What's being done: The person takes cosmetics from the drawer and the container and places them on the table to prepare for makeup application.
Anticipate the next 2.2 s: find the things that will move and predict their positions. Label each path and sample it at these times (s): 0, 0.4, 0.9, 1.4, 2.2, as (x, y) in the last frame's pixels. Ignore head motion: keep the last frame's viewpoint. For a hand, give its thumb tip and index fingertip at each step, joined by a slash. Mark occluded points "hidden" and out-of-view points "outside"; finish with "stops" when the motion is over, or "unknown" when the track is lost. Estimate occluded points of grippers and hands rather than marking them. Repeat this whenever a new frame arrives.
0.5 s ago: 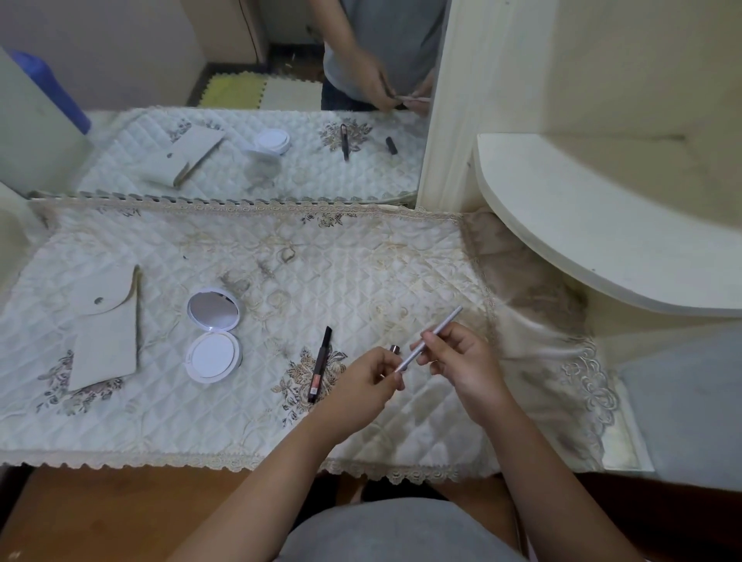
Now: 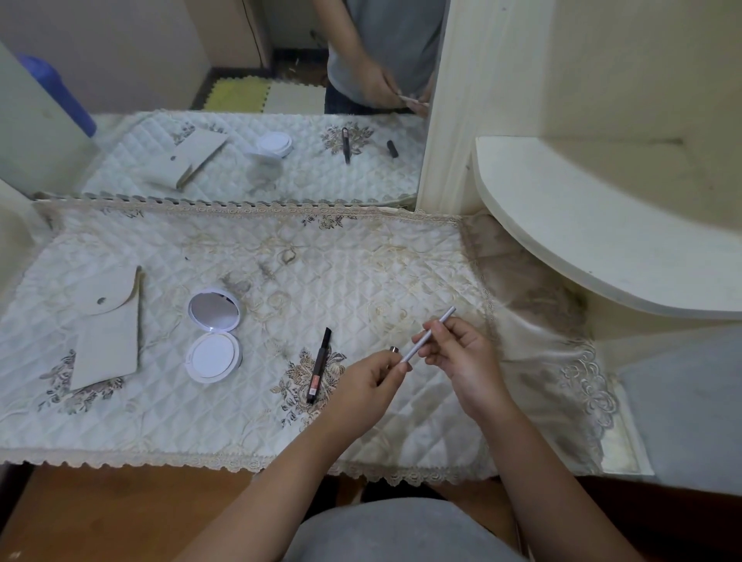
slim white cosmetic pencil: (425, 338) (448, 335) (453, 342) (437, 363) (433, 368)
small translucent pencil cap: (402, 363) (387, 368) (367, 369) (388, 374) (459, 383)
left hand: (406, 362)/(412, 372) (389, 368)/(394, 360) (369, 352)/(374, 353) (393, 353)/(394, 356) (463, 366)/(462, 368)
right hand: (431, 321)/(422, 327) (468, 317)/(462, 318) (455, 349)/(447, 341) (433, 380)/(439, 377) (487, 380)/(484, 376)

